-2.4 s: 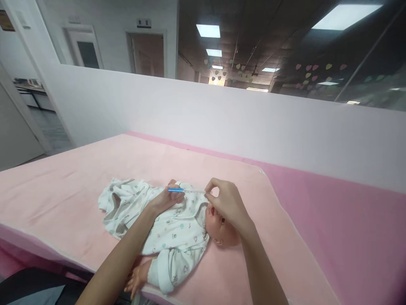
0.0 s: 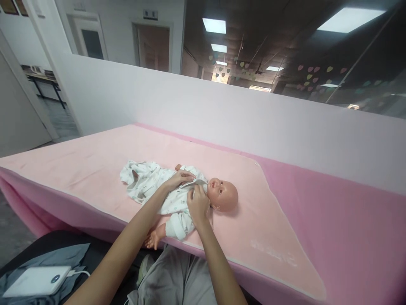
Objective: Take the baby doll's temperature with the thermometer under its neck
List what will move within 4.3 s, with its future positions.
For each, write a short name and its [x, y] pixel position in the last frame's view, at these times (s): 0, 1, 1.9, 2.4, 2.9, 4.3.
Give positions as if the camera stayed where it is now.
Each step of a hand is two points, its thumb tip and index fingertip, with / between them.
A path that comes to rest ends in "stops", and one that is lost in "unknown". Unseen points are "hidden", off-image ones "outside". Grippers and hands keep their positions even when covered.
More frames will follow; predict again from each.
left hand: [194, 178]/[196, 179] [195, 185]/[198, 185] [197, 184]/[199, 184] [199, 189]/[200, 189] [197, 185]/[198, 185] [196, 184]/[197, 187]
right hand: [194, 189]/[192, 186] [196, 190]/[191, 188] [199, 191]/[194, 188] [201, 195]/[196, 193] [200, 190]/[197, 188] [200, 189]/[196, 187]

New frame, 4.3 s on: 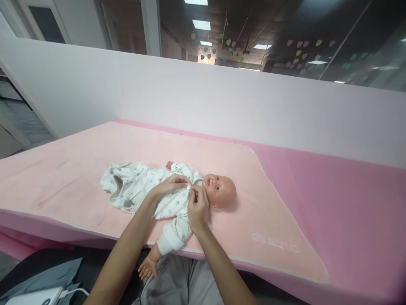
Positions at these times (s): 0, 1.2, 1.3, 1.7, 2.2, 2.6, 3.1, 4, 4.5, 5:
right hand: [194, 190]/[190, 188] [190, 189]/[188, 184] [189, 189]/[188, 184] [189, 189]/[189, 183] [189, 190]/[188, 195] [189, 191]/[188, 200] [189, 193]/[186, 200] stops

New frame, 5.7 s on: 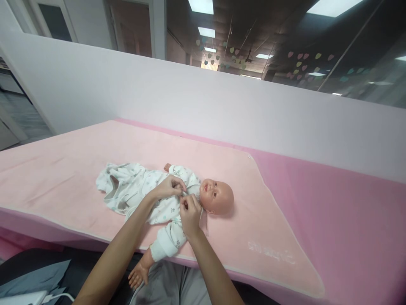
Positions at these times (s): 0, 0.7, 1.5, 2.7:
white patterned baby onesie: [160, 204] [160, 204] [155, 197] [160, 195]
left hand: [179, 192]/[185, 192] [183, 194]/[188, 187] [169, 201]/[172, 193] [172, 198]/[174, 195]
right hand: [185, 198]/[181, 205] [188, 194]/[187, 192] [173, 199]/[168, 189] [176, 195]/[172, 192]

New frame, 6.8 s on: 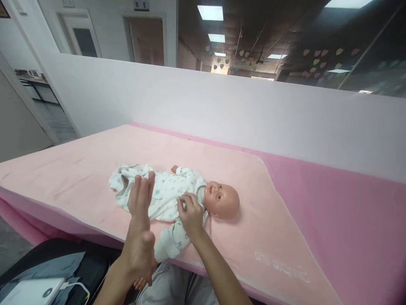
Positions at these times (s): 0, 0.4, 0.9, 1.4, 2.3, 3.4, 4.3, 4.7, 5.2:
left hand: [154, 228]/[143, 182] [165, 202]/[161, 182] [160, 207]/[163, 194] [160, 208]/[163, 194] [160, 207]/[163, 194] [160, 208]/[163, 194] [159, 201]/[165, 194] [160, 198]/[165, 195] [157, 199]/[161, 197]
right hand: [180, 199]/[179, 200] [181, 199]/[179, 199] [181, 199]/[179, 199] [181, 199]/[179, 200] [181, 199]/[179, 200] [181, 199]/[179, 200] [167, 199]/[164, 198] [168, 195]/[166, 196] [167, 196]/[165, 196]

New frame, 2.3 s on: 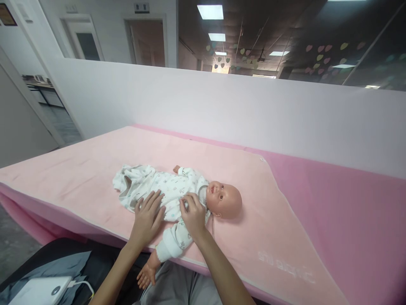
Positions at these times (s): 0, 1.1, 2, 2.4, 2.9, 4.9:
thermometer with blue tip: [213, 224] [213, 224] [213, 224] [213, 224] [213, 224] [222, 221]
left hand: [163, 207]/[165, 194] [163, 208]/[165, 195] [162, 202]/[167, 194] stops
right hand: [183, 199]/[181, 200] [183, 199]/[181, 200] [170, 200]/[167, 198] [170, 195]/[168, 196] [169, 196]/[168, 196] [237, 220]/[236, 231]

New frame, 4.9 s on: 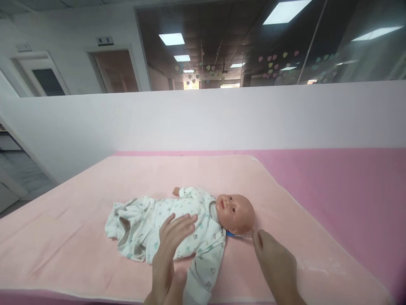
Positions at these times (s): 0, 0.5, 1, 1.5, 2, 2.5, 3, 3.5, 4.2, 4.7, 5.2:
thermometer with blue tip: [241, 236] [255, 202] [243, 158] [261, 156] [224, 178] [220, 193] [255, 272] [231, 248] [231, 240] stops
right hand: [256, 232]/[259, 244] [263, 190]/[279, 214] [228, 166]/[246, 176] [243, 163]/[263, 172] [231, 170]/[254, 180] [234, 171]/[257, 180] [255, 269]/[263, 292] [236, 259]/[237, 265] [206, 221]/[196, 210] [207, 217]/[200, 210] [207, 217]/[202, 213]

